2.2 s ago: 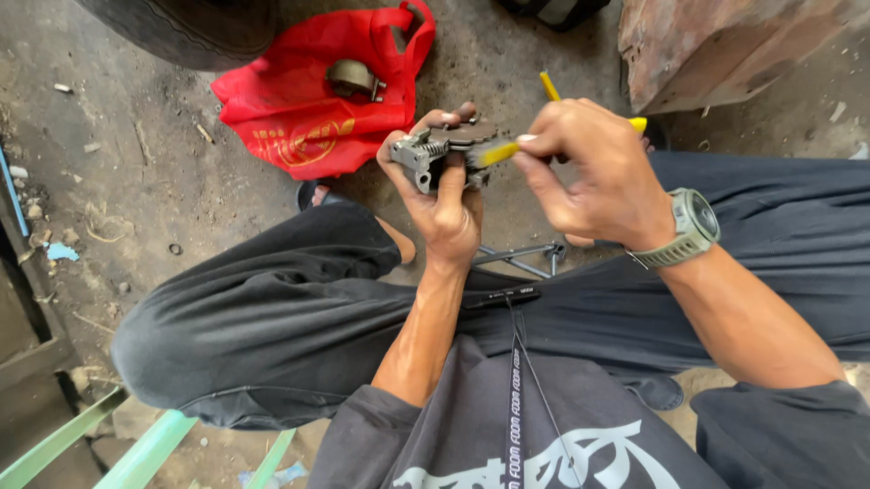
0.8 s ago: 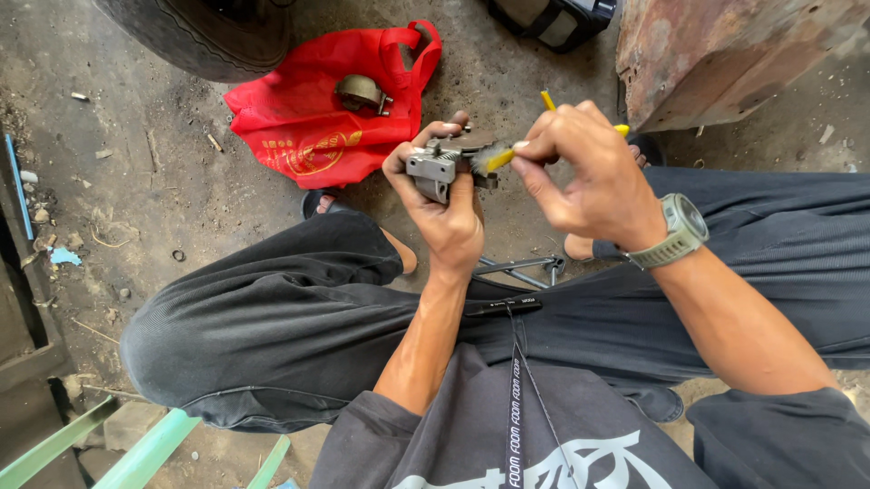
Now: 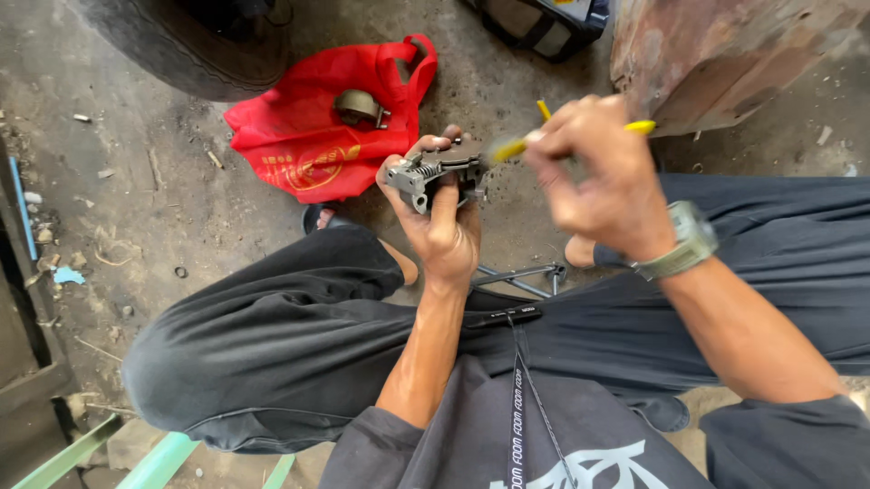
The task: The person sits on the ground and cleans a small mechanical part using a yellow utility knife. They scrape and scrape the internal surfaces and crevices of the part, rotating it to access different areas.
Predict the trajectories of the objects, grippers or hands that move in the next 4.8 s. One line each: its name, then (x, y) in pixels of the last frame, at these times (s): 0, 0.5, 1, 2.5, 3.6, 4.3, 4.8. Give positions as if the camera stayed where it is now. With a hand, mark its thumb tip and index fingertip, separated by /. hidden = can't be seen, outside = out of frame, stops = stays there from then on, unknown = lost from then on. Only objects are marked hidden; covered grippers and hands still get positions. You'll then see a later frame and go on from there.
small yellow wire brush: (564, 139) (630, 120) (571, 155) (585, 144) (557, 156) (527, 173) (502, 152)
left hand: (453, 174)/(406, 158) (455, 179)/(411, 166) (458, 178)/(418, 169) (396, 191)/(408, 166) (386, 182)/(410, 158) stops
right hand: (529, 150)/(543, 155) (558, 133)/(575, 144) (514, 167)/(532, 174) (557, 146)/(570, 149) (553, 138)/(561, 135) (542, 153)/(549, 150) (552, 116)/(563, 107)

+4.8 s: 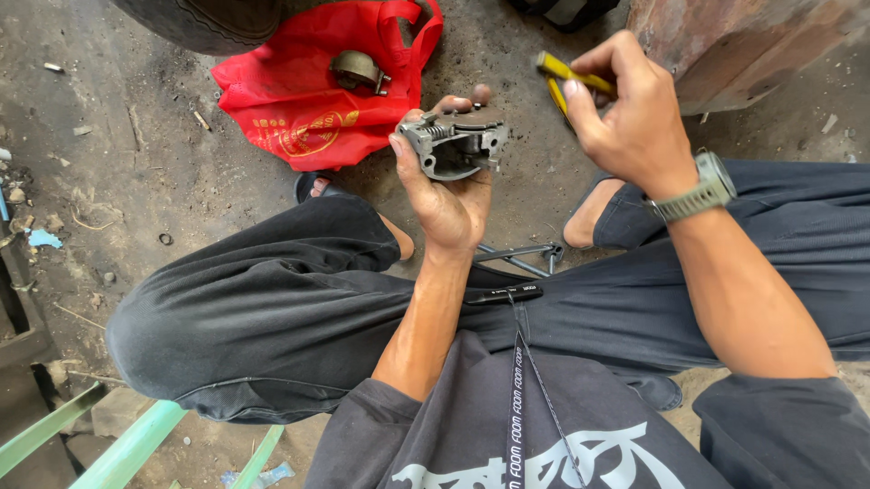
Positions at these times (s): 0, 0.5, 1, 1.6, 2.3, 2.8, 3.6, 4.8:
grey metal mechanical part with spring: (453, 147) (405, 139) (346, 168) (316, 178) (367, 154) (441, 134) (467, 151) (464, 160)
small yellow wire brush: (590, 82) (533, 79) (486, 62) (398, 82) (462, 72) stops
yellow utility knife: (559, 98) (559, 98) (559, 98) (559, 98) (551, 3) outside (630, 171) (588, 218)
left hand: (395, 138)/(425, 119) (346, 146)/(387, 115) (293, 186)/(331, 144) (266, 201)/(293, 164) (302, 155)/(347, 128) (360, 100)/(424, 74) (449, 141)/(454, 111) (434, 142)/(473, 129)
right hand: (573, 83)/(585, 73) (551, 92)/(547, 86) (503, 88)/(501, 88) (457, 74)/(451, 70) (540, 34)/(555, 32) (672, 14)/outside (541, 178)/(536, 146) (509, 204)/(503, 174)

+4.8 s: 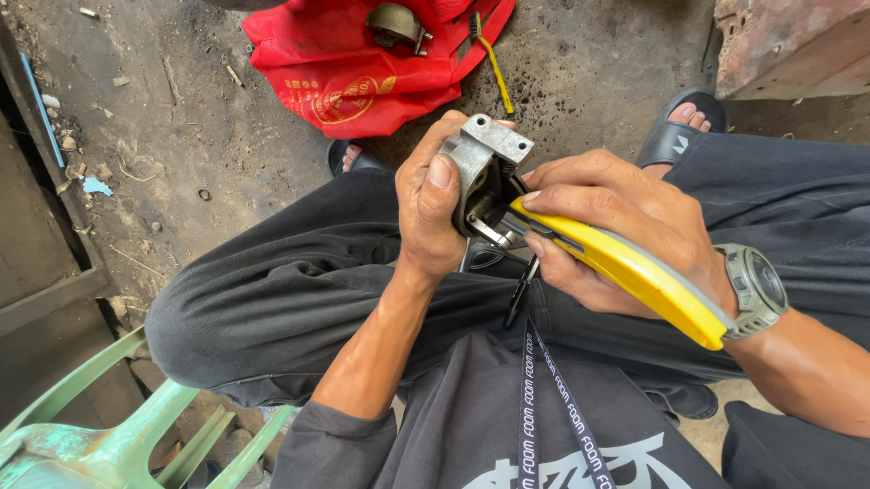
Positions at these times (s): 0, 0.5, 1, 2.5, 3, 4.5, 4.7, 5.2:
grey metal mechanical part with spring: (483, 179) (478, 183) (473, 183) (479, 168) (479, 162) (471, 156) (456, 157) (449, 172)
yellow utility knife: (620, 264) (615, 265) (667, 260) (657, 235) (656, 214) (633, 218) (622, 245) (615, 265)
left hand: (446, 165)/(498, 137) (438, 170)/(493, 139) (429, 165)/(480, 130) (423, 129)/(481, 126) (417, 117)/(493, 128) (404, 116)/(487, 115) (384, 128)/(473, 112) (379, 151)/(461, 120)
right hand: (529, 236)/(526, 203) (524, 248)/(518, 210) (551, 227)/(553, 206) (545, 226)/(548, 209) (547, 215)/(547, 193) (530, 208)/(537, 186) (527, 219)/(526, 196) (529, 233)/(521, 204)

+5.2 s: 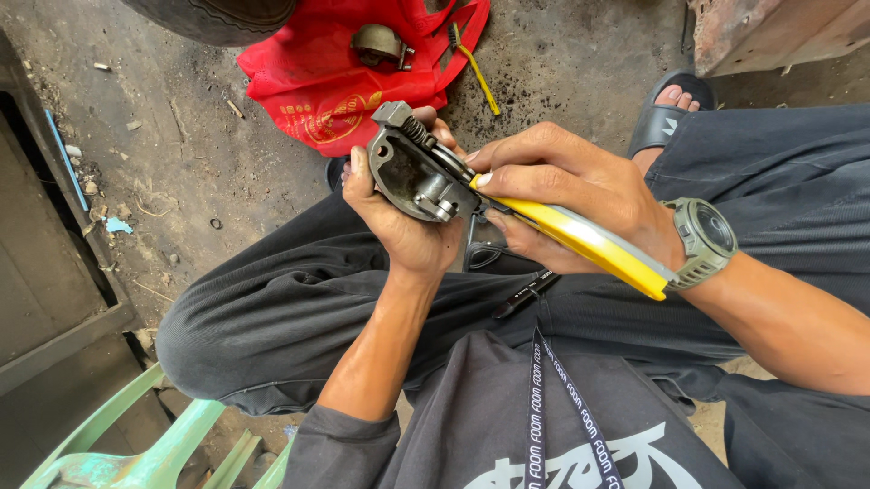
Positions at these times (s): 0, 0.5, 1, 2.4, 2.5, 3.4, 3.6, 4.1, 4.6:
grey metal mechanical part with spring: (420, 167) (423, 159) (427, 162) (452, 158) (450, 157) (455, 149) (462, 152) stops
yellow utility knife: (571, 231) (590, 225) (637, 184) (628, 158) (632, 160) (624, 155) (634, 123) (632, 113) (626, 149)
left hand: (352, 153)/(426, 116) (354, 150)/(411, 112) (356, 141)/(446, 118) (392, 122)/(486, 123) (388, 121)/(481, 123) (408, 126)/(457, 121) (419, 121)/(472, 133) (418, 122)/(469, 139) (419, 122)/(464, 152)
right hand: (491, 211)/(479, 184) (503, 207)/(495, 175) (521, 176)/(522, 145) (515, 160)/(522, 139) (519, 167)/(521, 146) (516, 155)/(518, 135) (525, 139)/(535, 120) (521, 148)/(531, 132) (521, 160)/(536, 141)

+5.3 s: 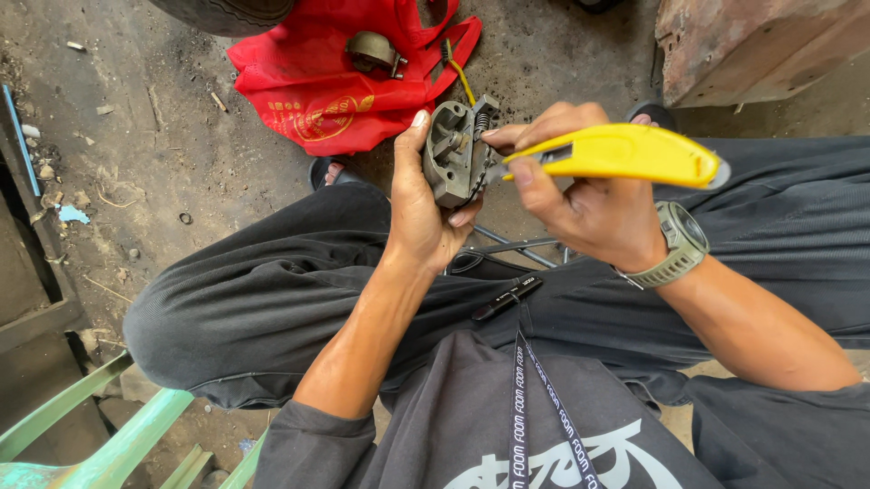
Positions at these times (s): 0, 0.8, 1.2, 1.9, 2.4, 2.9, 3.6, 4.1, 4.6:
yellow utility knife: (609, 153) (618, 127) (617, 130) (620, 117) (620, 114) (612, 111) (607, 118) (619, 132) (615, 152)
right hand: (517, 161)/(526, 144) (520, 141)/(521, 131) (523, 140)/(513, 144) (520, 146)/(522, 135) (524, 134)/(501, 141) (519, 135)/(508, 139) (515, 138)/(510, 146) (522, 147)/(524, 141) (517, 165)/(526, 152)

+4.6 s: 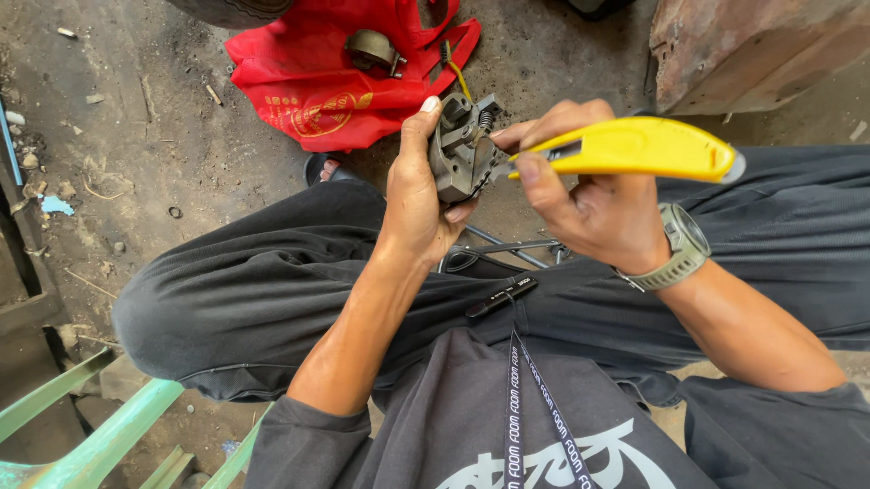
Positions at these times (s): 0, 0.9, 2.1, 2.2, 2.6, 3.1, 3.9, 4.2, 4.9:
grey metal mechanical part with spring: (464, 147) (464, 146) (482, 150) (486, 153) (477, 144) (473, 161) (482, 172) stops
yellow utility knife: (621, 147) (625, 161) (756, 96) (768, 96) (745, 79) (704, 129) (653, 148) (633, 149) (662, 142)
left hand: (430, 101)/(464, 143) (428, 104)/(460, 144) (444, 103)/(490, 128) (450, 104)/(498, 131) (439, 102)/(487, 110) (434, 120)/(475, 140) (453, 136)/(484, 114) (462, 137)/(485, 115) (474, 145)/(489, 107)
right hand: (524, 158)/(533, 145) (529, 157)/(543, 139) (636, 77)/(649, 77) (647, 77)/(659, 71) (658, 51)/(659, 36) (614, 118)/(634, 76) (570, 138)/(565, 102) (554, 144)/(545, 106) (564, 131)/(561, 104)

